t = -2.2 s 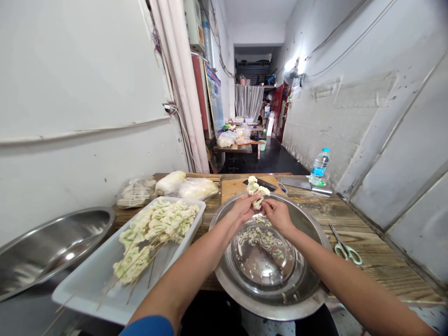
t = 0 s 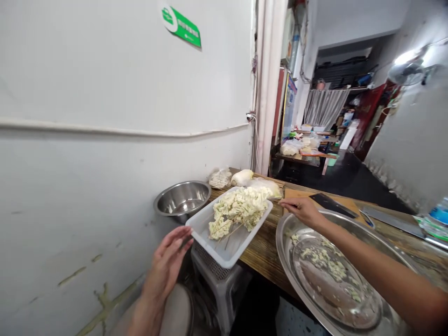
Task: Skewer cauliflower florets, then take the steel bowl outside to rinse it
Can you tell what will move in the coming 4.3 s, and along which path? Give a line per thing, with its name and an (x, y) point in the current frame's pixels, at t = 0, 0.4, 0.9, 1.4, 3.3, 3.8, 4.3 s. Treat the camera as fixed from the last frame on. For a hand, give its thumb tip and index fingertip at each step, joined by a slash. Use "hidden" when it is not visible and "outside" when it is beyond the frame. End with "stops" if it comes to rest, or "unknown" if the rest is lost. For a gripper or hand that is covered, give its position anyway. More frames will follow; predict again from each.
cauliflower skewer: (260, 197) (238, 203) (238, 205) hidden hidden hidden hidden
large wide-rimmed steel bowl: (335, 273) (335, 273) (335, 273) (335, 273) outside hidden hidden
left hand: (183, 239)/(184, 229) (138, 273)/(138, 267) (163, 271)/(165, 265) unknown
right hand: (281, 205)/(277, 207) (255, 200)/(254, 203) (253, 196)/(247, 188) (377, 245)/(379, 232) unknown

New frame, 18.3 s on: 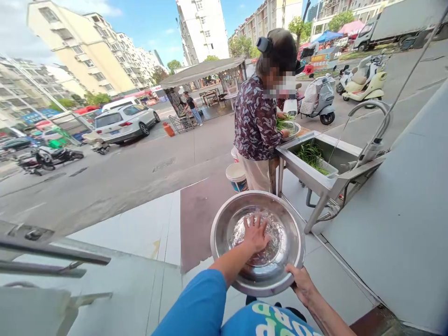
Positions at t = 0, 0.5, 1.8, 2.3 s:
large wide-rimmed steel bowl: (258, 242) (284, 216) (308, 180) (309, 157)
left hand: (274, 241)/(275, 225) (254, 227)/(239, 214) (288, 197)/(284, 194) (287, 168)/(285, 166)
right hand: (285, 267)/(289, 269) (299, 249)/(301, 250) (333, 201)/(337, 206) (348, 161)/(346, 156)

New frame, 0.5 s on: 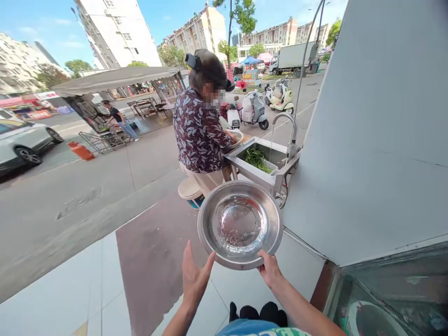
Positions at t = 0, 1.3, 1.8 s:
large wide-rimmed steel bowl: (240, 224) (253, 184) (250, 163)
left hand: (212, 250)/(194, 240) (239, 205)/(235, 203) (234, 177)/(232, 175)
right hand: (258, 252)/(261, 252) (275, 197)/(279, 200) (279, 160)/(277, 157)

